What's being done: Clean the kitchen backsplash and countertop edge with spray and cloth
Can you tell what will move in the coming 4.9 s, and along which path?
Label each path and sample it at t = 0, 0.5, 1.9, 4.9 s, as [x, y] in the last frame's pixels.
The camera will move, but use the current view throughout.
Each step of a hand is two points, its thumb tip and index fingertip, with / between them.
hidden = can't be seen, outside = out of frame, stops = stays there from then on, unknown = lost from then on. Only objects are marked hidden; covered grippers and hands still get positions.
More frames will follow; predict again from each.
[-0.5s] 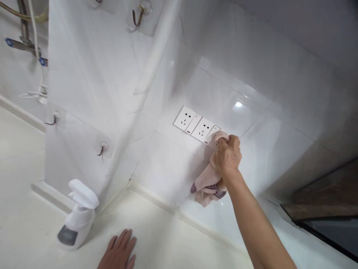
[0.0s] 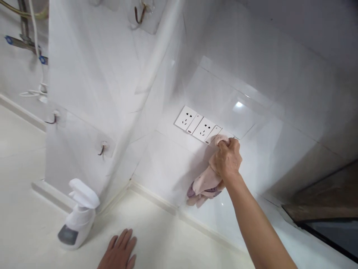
pink cloth with purple pattern: [209, 176] [212, 179] [220, 158] [205, 173]
right hand: [220, 151]/[217, 144] [222, 142]/[223, 144] [238, 126]/[239, 128] [215, 146]/[215, 136]

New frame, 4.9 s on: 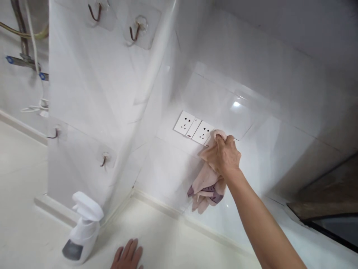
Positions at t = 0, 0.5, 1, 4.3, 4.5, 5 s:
pink cloth with purple pattern: [208, 176] [205, 173] [207, 176] [187, 167] [192, 164] [187, 165]
right hand: [216, 149]/[215, 139] [213, 151]/[215, 139] [214, 151]/[214, 139] [198, 143]/[197, 129] [196, 141]/[195, 124] [197, 144]/[196, 127]

